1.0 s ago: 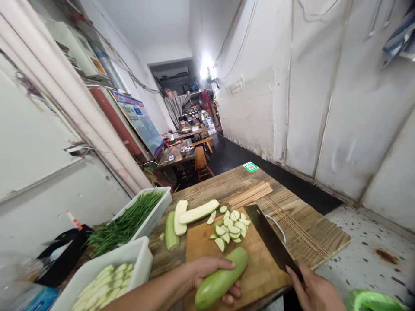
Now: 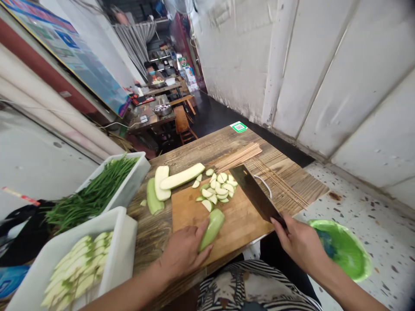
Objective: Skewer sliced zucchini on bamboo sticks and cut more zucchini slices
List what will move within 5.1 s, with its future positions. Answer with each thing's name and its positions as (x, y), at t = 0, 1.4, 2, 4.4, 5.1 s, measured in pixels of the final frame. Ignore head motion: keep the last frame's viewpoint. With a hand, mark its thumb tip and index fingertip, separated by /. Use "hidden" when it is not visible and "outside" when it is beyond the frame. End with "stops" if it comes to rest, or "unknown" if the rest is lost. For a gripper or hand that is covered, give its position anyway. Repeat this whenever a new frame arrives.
dark cleaver: (257, 195) (239, 209) (224, 210) (214, 215) (213, 218)
green zucchini half: (206, 237) (198, 251) (197, 239) stops
left hand: (208, 245)/(208, 220) (200, 200)/(200, 195) (208, 236)/(212, 218) (206, 235)/(210, 220) (206, 236)/(210, 226)
right hand: (275, 221)/(278, 224) (271, 226)/(273, 232) (265, 229)/(250, 225) (252, 236)/(239, 230) (256, 242)/(241, 237)

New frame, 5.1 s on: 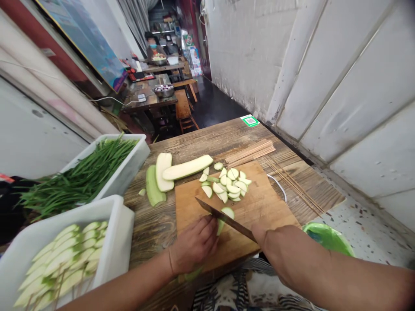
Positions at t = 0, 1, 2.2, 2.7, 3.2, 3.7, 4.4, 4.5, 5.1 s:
dark cleaver: (227, 219) (225, 224) (225, 228) (224, 229) (224, 228) (222, 233) (234, 211) (234, 211) (230, 213)
green zucchini half: (206, 241) (203, 246) (203, 247) (203, 247) (203, 248) (203, 251) (202, 251) (203, 249) (206, 240)
left hand: (217, 238)/(221, 226) (216, 240)/(217, 228) (215, 246)/(217, 234) (213, 246)/(217, 234) (206, 253)/(213, 237) (205, 253)/(213, 238) (204, 262)/(213, 235) (206, 259)/(214, 232) (217, 236)/(219, 227)
right hand: (280, 253)/(260, 244) (275, 253)/(255, 242) (276, 259)/(257, 254) (268, 256)/(255, 252) (273, 258)/(256, 248) (272, 266)/(258, 265) (262, 224)/(258, 222) (263, 224)/(259, 222) unknown

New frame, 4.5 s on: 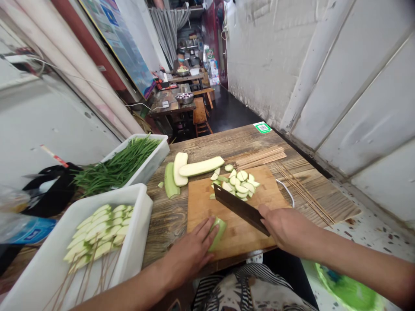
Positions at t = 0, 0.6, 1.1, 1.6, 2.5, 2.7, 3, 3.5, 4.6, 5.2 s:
dark cleaver: (241, 208) (237, 210) (233, 211) (236, 210) (246, 190) (245, 198) (240, 213) (235, 215) (234, 217) (235, 219)
green zucchini half: (210, 241) (213, 233) (216, 232) (215, 232) (215, 231) (215, 231) (216, 231) (215, 231) stops
left hand: (212, 250)/(221, 227) (223, 231)/(226, 223) (222, 231)/(227, 223) (222, 229)/(226, 222) (250, 220)/(254, 211) (234, 231)/(237, 219) (222, 233)/(226, 223) (221, 235)/(226, 225) (219, 236)/(224, 226) (219, 238)/(225, 227)

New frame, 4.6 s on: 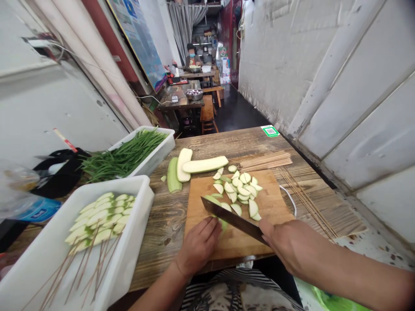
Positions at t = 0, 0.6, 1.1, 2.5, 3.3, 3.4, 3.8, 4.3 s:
dark cleaver: (233, 219) (234, 222) (231, 223) (230, 229) (227, 231) (228, 232) (224, 234) (224, 234)
left hand: (216, 236)/(222, 227) (216, 238)/(222, 228) (214, 239)/(221, 231) (210, 245)/(217, 234) (209, 248)/(217, 236) (208, 250)/(217, 237) (207, 252)/(216, 241) (206, 254)/(214, 242)
right hand: (274, 241)/(265, 237) (270, 239)/(258, 234) (281, 251)/(264, 243) (271, 253)/(259, 246) (270, 257)/(255, 250) (267, 254)/(257, 251) (276, 268)/(260, 260) (269, 263)/(255, 255)

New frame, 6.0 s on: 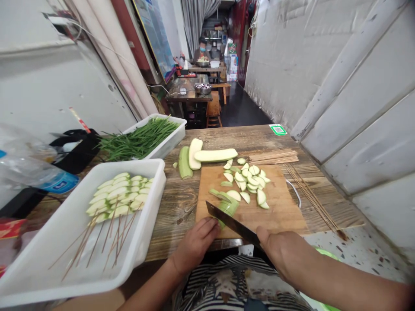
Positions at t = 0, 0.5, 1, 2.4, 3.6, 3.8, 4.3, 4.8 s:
dark cleaver: (235, 225) (232, 229) (232, 228) (247, 211) (275, 181) (274, 157) (248, 136) (246, 136)
green zucchini half: (224, 214) (223, 216) (223, 214) (223, 215) (234, 199) (234, 198) (230, 195) (230, 196)
left hand: (213, 237)/(222, 228) (210, 242)/(221, 231) (211, 242)/(221, 230) (219, 231)/(216, 222) (214, 205)/(215, 194) (214, 208)/(216, 194) (212, 210)/(216, 196) (212, 211)/(215, 196)
right hand: (276, 253)/(263, 246) (286, 264)/(268, 257) (282, 261)/(266, 254) (283, 241)/(284, 248) (304, 202)/(304, 200) (291, 170)/(293, 166) (261, 144)/(261, 139) (259, 143)/(260, 139)

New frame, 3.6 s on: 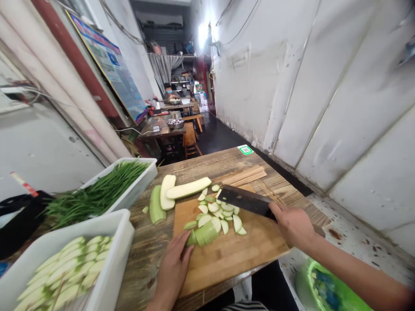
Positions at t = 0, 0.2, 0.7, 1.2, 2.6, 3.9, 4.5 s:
dark cleaver: (246, 201) (242, 177) (219, 161) (217, 162) (262, 209) (230, 224) (229, 231)
green zucchini half: (206, 234) (205, 233) (204, 230) (205, 230) (218, 225) (213, 214) (223, 209)
long zucchini half: (189, 188) (189, 188) (189, 188) (189, 188) (187, 184) (176, 276) (184, 285)
left hand: (190, 246)/(190, 232) (190, 249)/(191, 233) (191, 252)/(192, 234) (191, 253)/(191, 235) (194, 187)/(190, 176) (182, 248)/(179, 236) (200, 255)/(201, 235)
right hand: (275, 216)/(274, 213) (259, 186)/(260, 182) (231, 166)/(231, 162) (230, 165)/(230, 161) (288, 230)/(281, 227) (254, 224)/(255, 223) (253, 241)/(251, 239)

